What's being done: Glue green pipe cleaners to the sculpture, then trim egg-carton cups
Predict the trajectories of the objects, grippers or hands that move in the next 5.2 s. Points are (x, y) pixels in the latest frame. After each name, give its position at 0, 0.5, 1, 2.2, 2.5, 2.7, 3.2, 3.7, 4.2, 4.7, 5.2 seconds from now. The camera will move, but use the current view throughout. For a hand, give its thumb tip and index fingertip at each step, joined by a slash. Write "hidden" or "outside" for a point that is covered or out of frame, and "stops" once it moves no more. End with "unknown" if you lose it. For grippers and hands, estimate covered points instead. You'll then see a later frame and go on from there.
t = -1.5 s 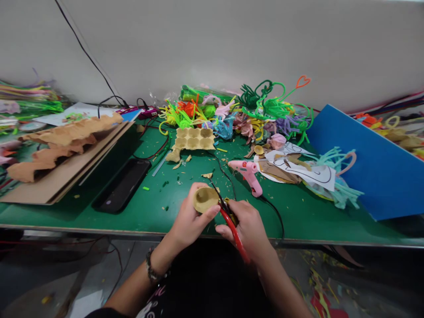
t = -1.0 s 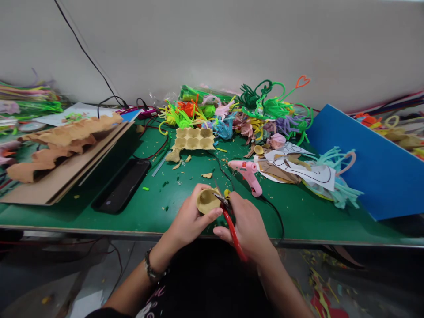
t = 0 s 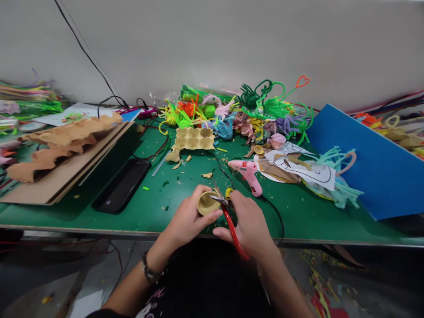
left hand: (220, 210)/(214, 198) (220, 212)/(214, 200) (219, 210)/(213, 199) (220, 215)/(217, 209) (220, 216)/(216, 208) (221, 216)/(215, 207) (220, 217)/(216, 209) (220, 216)/(217, 208) (220, 215)/(215, 206) (221, 213)/(215, 204) (219, 214)/(213, 207)
right hand: (210, 226)/(226, 211) (211, 227)/(228, 214) (212, 223)/(228, 214) (211, 231)/(228, 217) (211, 232)/(227, 214) (214, 234)/(227, 214) (213, 234)/(231, 221) (216, 234)/(235, 223) (210, 238)/(226, 215) (217, 238)/(233, 221) (215, 232)/(238, 224)

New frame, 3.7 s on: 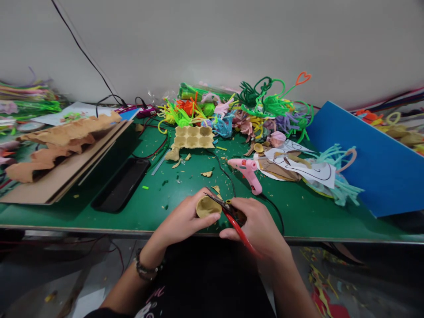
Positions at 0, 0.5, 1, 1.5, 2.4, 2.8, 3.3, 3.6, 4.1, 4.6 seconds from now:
tan egg-carton cup: (208, 207) (206, 205) (205, 202) (205, 203) (206, 207) (207, 208) (208, 206) (208, 214) (203, 216) (203, 211)
left hand: (219, 214)/(216, 207) (219, 213)/(214, 205) (220, 212)/(215, 203) (218, 213)/(212, 206) (221, 218)/(215, 209) (221, 215)/(216, 209) (218, 214)/(214, 206) (218, 226)/(210, 221) (207, 216)/(206, 221) (197, 203)/(202, 217)
right hand: (215, 233)/(235, 221) (209, 237)/(226, 213) (216, 236)/(232, 219) (214, 231)/(237, 223) (210, 240)/(229, 219) (214, 236)/(238, 225) (215, 228)/(234, 222) (213, 236)/(228, 219) (206, 241)/(224, 219) (214, 241)/(231, 224)

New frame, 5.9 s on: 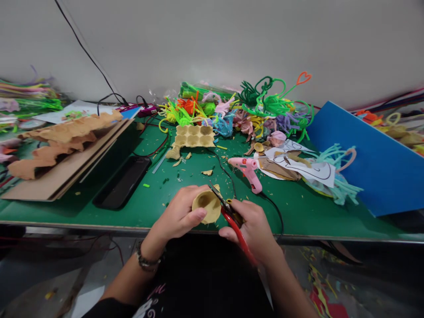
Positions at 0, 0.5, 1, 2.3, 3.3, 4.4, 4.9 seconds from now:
tan egg-carton cup: (207, 207) (209, 211) (210, 213) (207, 211) (208, 212) (204, 176) (212, 186)
red-handled scissors: (233, 224) (232, 224) (234, 224) (234, 224) (233, 223) (239, 207) (238, 214)
left hand: (209, 209)/(211, 211) (212, 215)/(211, 215) (215, 222)/(217, 215) (212, 220)/(213, 213) (214, 222)/(211, 218) (203, 181)/(205, 170) (210, 200)/(215, 175)
right hand: (218, 237)/(231, 223) (218, 246)/(227, 214) (221, 251)/(234, 221) (218, 239)/(237, 224) (214, 238)/(237, 222) (223, 206)/(240, 209) (220, 216)/(233, 209)

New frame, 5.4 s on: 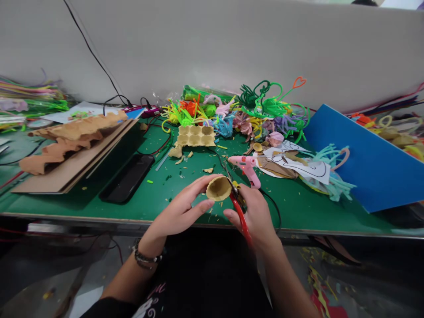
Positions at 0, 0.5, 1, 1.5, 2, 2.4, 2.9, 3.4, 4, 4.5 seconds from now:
tan egg-carton cup: (219, 188) (217, 185) (210, 181) (212, 177) (213, 173) stops
red-handled scissors: (238, 209) (239, 204) (235, 200) (233, 193) (233, 188) (232, 185) (231, 184) (231, 183) (232, 186) (233, 181)
left hand: (215, 200)/(222, 177) (213, 195)/(222, 174) (207, 189)/(217, 171) (209, 181)/(220, 173) (210, 174)/(222, 170) (207, 171)/(218, 168) (209, 170)/(220, 164) (206, 166)/(218, 165) (209, 172)/(220, 169) (205, 168)/(217, 167)
right hand: (221, 210)/(232, 202) (222, 204)/(237, 201) (217, 201)/(235, 201) (217, 194)/(231, 191) (219, 186)/(234, 191) (219, 185)/(232, 188) (218, 184)/(233, 190) (219, 188)/(232, 186) (217, 192)/(232, 189) (222, 184)/(235, 187)

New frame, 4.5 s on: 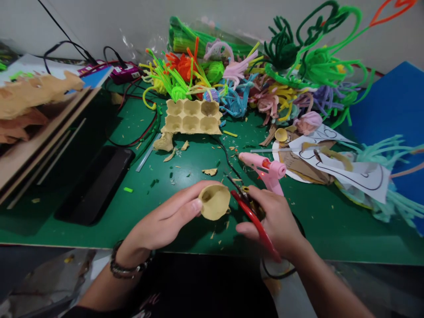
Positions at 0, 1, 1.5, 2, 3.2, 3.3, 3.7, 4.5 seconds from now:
tan egg-carton cup: (215, 201) (215, 205) (211, 201) (213, 206) (216, 201) (216, 203) (215, 205) (215, 211)
red-handled scissors: (250, 213) (246, 220) (249, 215) (245, 221) (248, 218) (247, 220) (246, 221) (248, 228)
left hand: (204, 198)/(223, 183) (205, 202)/(222, 187) (203, 186)/(225, 188) (205, 193)/(223, 204) (216, 207)/(230, 194) (217, 210)/(229, 199) (219, 211)/(222, 207) (221, 212)/(224, 211)
right hand: (234, 234)/(249, 212) (226, 243)/(247, 215) (234, 239)/(247, 213) (226, 254)/(245, 218) (228, 233)/(246, 218) (226, 236)/(245, 214) (229, 249)/(246, 219) (227, 255)/(247, 219)

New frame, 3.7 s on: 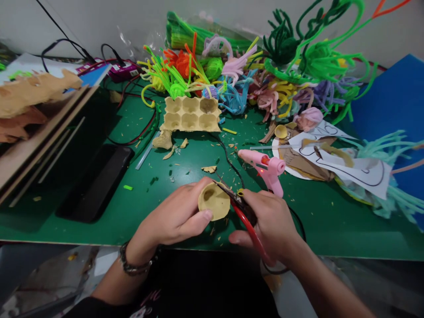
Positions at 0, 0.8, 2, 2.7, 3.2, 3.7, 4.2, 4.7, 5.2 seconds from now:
tan egg-carton cup: (214, 201) (213, 207) (212, 211) (213, 214) (214, 216) (214, 219) (214, 212) (212, 211) (216, 202)
red-handled scissors: (245, 217) (247, 224) (246, 224) (247, 227) (248, 227) (249, 227) (249, 228) (248, 226) (249, 221)
left hand: (217, 207)/(221, 203) (219, 208)/(222, 208) (219, 208)/(226, 210) (219, 213)/(222, 213) (219, 214)/(227, 213) (218, 216)/(222, 214) (215, 209)/(226, 209) (216, 208)/(223, 208) (231, 213)/(226, 194)
right hand: (227, 244)/(245, 216) (225, 250)/(246, 215) (216, 252)/(244, 213) (222, 254)/(246, 216) (224, 255)/(249, 220) (230, 252)/(254, 226) (221, 256)/(248, 217) (230, 248)/(251, 223) (228, 230)/(249, 220)

